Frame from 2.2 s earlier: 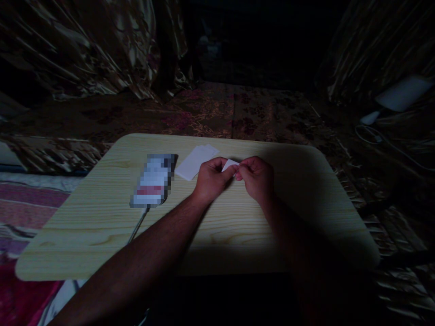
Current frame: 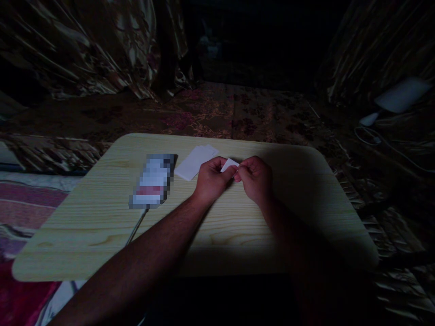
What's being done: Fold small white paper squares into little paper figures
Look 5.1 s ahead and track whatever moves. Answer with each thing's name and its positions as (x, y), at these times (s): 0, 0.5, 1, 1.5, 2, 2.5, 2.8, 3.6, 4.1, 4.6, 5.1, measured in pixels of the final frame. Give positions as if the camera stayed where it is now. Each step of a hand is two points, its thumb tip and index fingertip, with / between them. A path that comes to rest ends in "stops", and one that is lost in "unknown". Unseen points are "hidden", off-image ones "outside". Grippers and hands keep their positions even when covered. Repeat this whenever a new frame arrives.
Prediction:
left hand: (239, 169)/(234, 169) (235, 164)/(231, 166) (236, 166)/(233, 167) (234, 164)/(232, 165) (235, 165)/(233, 166) (237, 166)/(233, 168) (239, 167)/(234, 168) (231, 163)/(227, 164) (229, 165)/(224, 166) (222, 158)/(223, 159) (226, 164)/(223, 164)

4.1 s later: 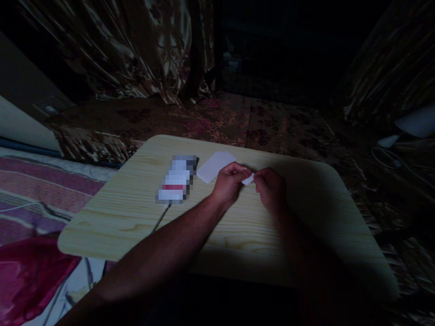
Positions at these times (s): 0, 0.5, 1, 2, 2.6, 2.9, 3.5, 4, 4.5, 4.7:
left hand: (252, 172)/(246, 172) (245, 165)/(246, 166) (248, 171)/(245, 171) (251, 177)/(243, 182) (251, 178)/(244, 185) (251, 177)/(245, 183) (254, 176)/(246, 179) (253, 175)/(248, 171) (253, 177)/(250, 167) (252, 175)/(249, 165)

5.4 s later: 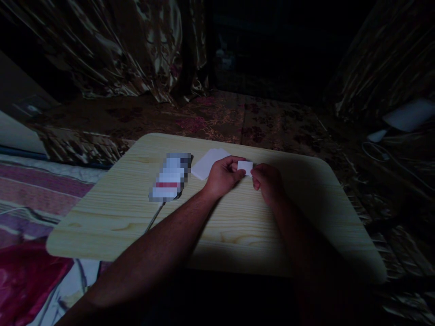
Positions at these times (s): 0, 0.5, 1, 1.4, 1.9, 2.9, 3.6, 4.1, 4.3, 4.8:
small folded white paper: (245, 168) (246, 168) (244, 170) (244, 172) (243, 172) (246, 174) (248, 177) (249, 178) stops
left hand: (248, 175)/(246, 162) (246, 167)/(243, 167) (246, 169)/(242, 169) (246, 170)/(243, 171) (245, 170)/(242, 171) (249, 173)/(246, 173) (254, 177)/(248, 166) (254, 179)/(249, 170) (253, 179)/(249, 171) (253, 180)/(251, 168)

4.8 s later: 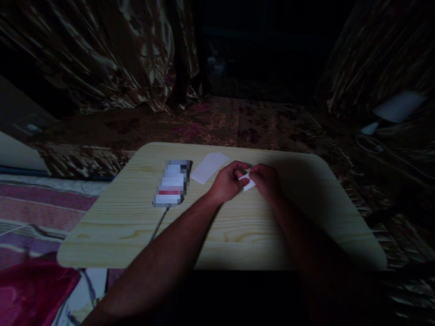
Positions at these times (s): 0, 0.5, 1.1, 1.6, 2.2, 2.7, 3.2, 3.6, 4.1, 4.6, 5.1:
small folded white paper: (248, 181) (247, 182) (244, 178) (242, 177) (242, 174) (242, 171) (247, 171) (245, 172) (245, 171) (248, 171) (243, 174)
left hand: (250, 180)/(248, 169) (250, 181)/(249, 172) (248, 177)/(245, 171) (246, 174)/(244, 172) (244, 173)/(241, 170) (240, 169)/(240, 164) (244, 174)/(242, 168) (242, 170)/(239, 168) (243, 170)/(240, 168) (242, 171)/(241, 168) (238, 169)/(238, 167)
right hand: (251, 175)/(250, 176) (251, 174)/(249, 176) (248, 172)/(248, 176) (250, 176)/(248, 176) (250, 176)/(246, 174) (245, 178)/(243, 165) (251, 167)/(256, 166) (246, 173)/(253, 169) (251, 174)/(254, 158) (251, 175)/(246, 171) (253, 174)/(250, 174)

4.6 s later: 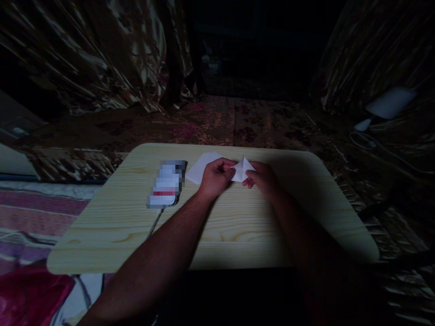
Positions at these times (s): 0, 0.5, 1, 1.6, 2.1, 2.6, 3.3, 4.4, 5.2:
left hand: (237, 170)/(235, 167) (233, 169)/(233, 166) (238, 171)/(234, 166) (244, 175)/(239, 171) (243, 173)/(239, 170) (242, 172)/(239, 173) (241, 172)/(237, 174) (235, 165)/(230, 168) (234, 166)/(232, 165)

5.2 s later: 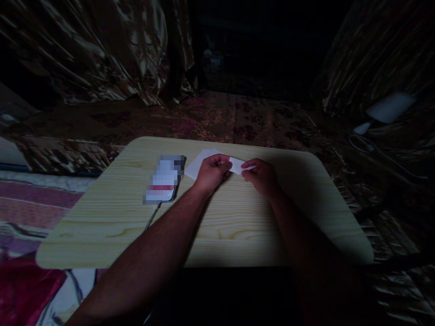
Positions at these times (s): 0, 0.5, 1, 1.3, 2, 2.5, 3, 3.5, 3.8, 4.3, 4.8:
left hand: (234, 163)/(233, 162) (233, 165)/(231, 155) (236, 169)/(231, 160) (236, 168)/(232, 165) (238, 167)/(233, 166) (233, 163)/(230, 159) (238, 166)/(239, 162) (246, 178)/(244, 157) (241, 169)/(243, 157) (248, 180)/(244, 165) (241, 170)/(238, 163)
right hand: (243, 173)/(242, 168) (244, 173)/(245, 164) (241, 173)/(245, 162) (245, 165)/(246, 161) (246, 167)/(248, 163) (245, 168)/(245, 166) (244, 170)/(243, 160) (245, 167)/(244, 168) (247, 166)/(247, 168) (248, 166)/(249, 167) (244, 170)/(245, 165)

